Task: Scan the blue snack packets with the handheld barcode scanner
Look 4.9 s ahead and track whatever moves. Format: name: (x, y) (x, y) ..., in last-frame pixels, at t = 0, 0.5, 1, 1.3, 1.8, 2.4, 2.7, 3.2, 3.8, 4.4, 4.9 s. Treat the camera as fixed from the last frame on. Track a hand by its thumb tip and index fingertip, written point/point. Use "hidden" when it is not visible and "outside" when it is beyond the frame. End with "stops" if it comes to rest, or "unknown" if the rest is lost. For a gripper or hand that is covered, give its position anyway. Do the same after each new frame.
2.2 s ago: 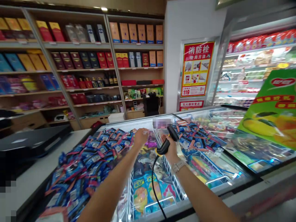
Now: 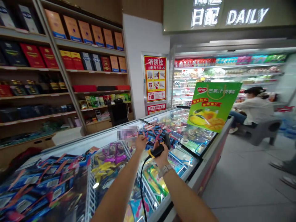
black and yellow barcode scanner: (161, 147) (162, 148) (117, 169) (107, 182) (111, 177) (113, 174) (108, 177) (129, 163) (158, 147) (112, 169) (78, 209)
blue snack packet: hidden hidden hidden (85, 180) (91, 175) (86, 174) (90, 172) (109, 158) (151, 139) hidden hidden
left hand: (148, 138)/(146, 140) (141, 135)/(141, 135) (69, 187)/(70, 184) (92, 179)/(82, 187) (96, 176)/(89, 170) (83, 177)/(86, 179) (85, 176)/(88, 180) (105, 161)/(107, 163) (146, 137)/(146, 137) (82, 164)/(85, 160) outside
right hand: (162, 142)/(160, 143) (162, 143)/(161, 144) (114, 165)/(115, 165) (102, 178)/(105, 178) (107, 172)/(107, 171) (106, 178)/(109, 180) (106, 185)/(109, 192) (125, 159)/(127, 159) (157, 142)/(155, 144) (107, 166)/(111, 166) (67, 211)/(68, 216)

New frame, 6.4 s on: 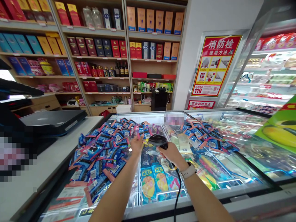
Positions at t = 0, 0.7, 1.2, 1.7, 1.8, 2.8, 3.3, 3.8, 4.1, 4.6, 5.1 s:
black and yellow barcode scanner: (160, 143) (195, 137) (211, 141) (193, 133) (177, 132) (142, 152) (156, 145) (165, 143) (170, 139) (164, 142) (195, 138)
blue snack packet: (146, 136) (170, 127) (201, 128) hidden hidden hidden hidden hidden hidden hidden hidden
blue snack packet: hidden hidden hidden hidden hidden hidden (142, 140) (153, 138) (152, 135) (163, 133) (173, 130)
left hand: (144, 134)/(143, 140) (168, 129)/(167, 131) (199, 125)/(197, 126) (179, 118)/(178, 116) (165, 123)/(164, 120) (122, 154)/(117, 141) (144, 146)/(141, 139) (155, 136)/(152, 134) (150, 135)/(147, 141) unknown
right hand: (157, 148)/(161, 153) (193, 132)/(193, 133) (210, 137)/(210, 137) (192, 129)/(191, 130) (175, 130)/(175, 130) (139, 148)/(140, 150) (154, 141)/(154, 142) (161, 137)/(161, 135) (166, 142)/(167, 143) (164, 148)/(168, 153) (200, 132)/(197, 133)

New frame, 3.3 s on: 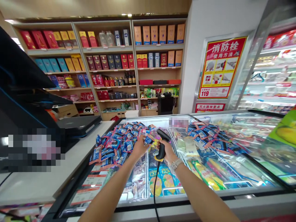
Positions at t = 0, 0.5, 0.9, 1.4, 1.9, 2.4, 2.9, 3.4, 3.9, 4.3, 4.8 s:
black and yellow barcode scanner: (162, 144) (169, 142) (174, 139) (169, 141) (198, 138) (215, 143) (185, 134) (160, 145) (164, 145) (168, 142) (163, 141)
blue snack packet: (148, 139) (159, 138) (158, 136) (168, 133) (177, 131) (205, 129) hidden hidden hidden hidden hidden
blue snack packet: hidden hidden hidden hidden hidden hidden hidden (132, 145) (154, 140) (152, 138) (151, 138)
left hand: (151, 145)/(148, 139) (160, 136)/(157, 135) (156, 135)/(154, 141) unknown
right hand: (159, 140)/(160, 141) (166, 137)/(166, 135) (170, 141)/(171, 142) (169, 147)/(172, 151) (202, 132)/(200, 133) (215, 139)/(215, 137) (184, 130)/(184, 131) (156, 141)/(157, 143) (160, 140)/(160, 139) (163, 139)/(164, 140) (163, 147)/(165, 150)

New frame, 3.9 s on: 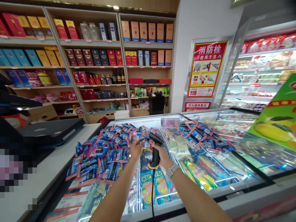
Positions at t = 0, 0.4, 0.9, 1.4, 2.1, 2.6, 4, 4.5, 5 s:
black and yellow barcode scanner: (156, 149) (160, 145) (155, 145) (179, 140) (208, 138) (197, 135) (155, 148) (159, 147) (162, 146)
blue snack packet: (145, 144) (144, 141) (142, 141) (155, 136) (196, 125) hidden hidden hidden hidden
left hand: (145, 139)/(142, 140) (142, 141)/(138, 140) (140, 141)/(136, 139) (154, 137)/(151, 133) (191, 124)/(193, 122) (166, 124)/(167, 122) (141, 146)/(141, 141) (148, 147)/(146, 136) (148, 144)/(146, 148)
right hand: (152, 143)/(152, 142) (155, 143)/(156, 143) (155, 151)/(158, 155) (178, 135)/(176, 136) (208, 134)/(207, 133) (196, 131)/(196, 130) (152, 144)/(153, 145) (154, 143)/(157, 144) (156, 142)/(160, 143)

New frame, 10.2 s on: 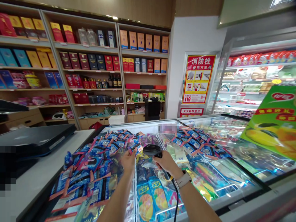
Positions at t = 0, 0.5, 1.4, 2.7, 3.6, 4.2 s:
black and yellow barcode scanner: (154, 152) (158, 152) (202, 147) (153, 158) (153, 157) (157, 153)
blue snack packet: (138, 149) (140, 148) (184, 135) hidden hidden hidden
left hand: (136, 148)/(135, 151) (139, 148)/(138, 149) (185, 132)/(183, 132) (120, 151)/(122, 148) unknown
right hand: (153, 159)/(157, 166) (155, 152)/(156, 155) (202, 145)/(201, 144) (150, 152)/(151, 154) (151, 152)/(148, 150) (154, 148)/(152, 149)

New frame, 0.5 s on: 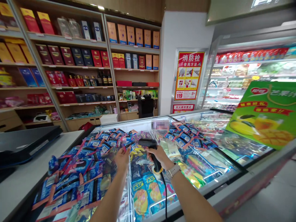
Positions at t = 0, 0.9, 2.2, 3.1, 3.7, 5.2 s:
black and yellow barcode scanner: (151, 149) (192, 141) (146, 155) (146, 154) (149, 150) (196, 139)
blue snack packet: (133, 146) (177, 131) hidden hidden hidden hidden
blue snack packet: hidden hidden hidden (134, 145) (136, 145) (182, 125)
left hand: (132, 146)/(131, 147) (177, 128)/(175, 128) (113, 151)/(115, 148) unknown
right hand: (148, 149)/(149, 152) (192, 139)/(191, 138) (143, 150)/(144, 151) (144, 149)/(141, 148) (147, 145)/(145, 146) (200, 133)/(195, 135)

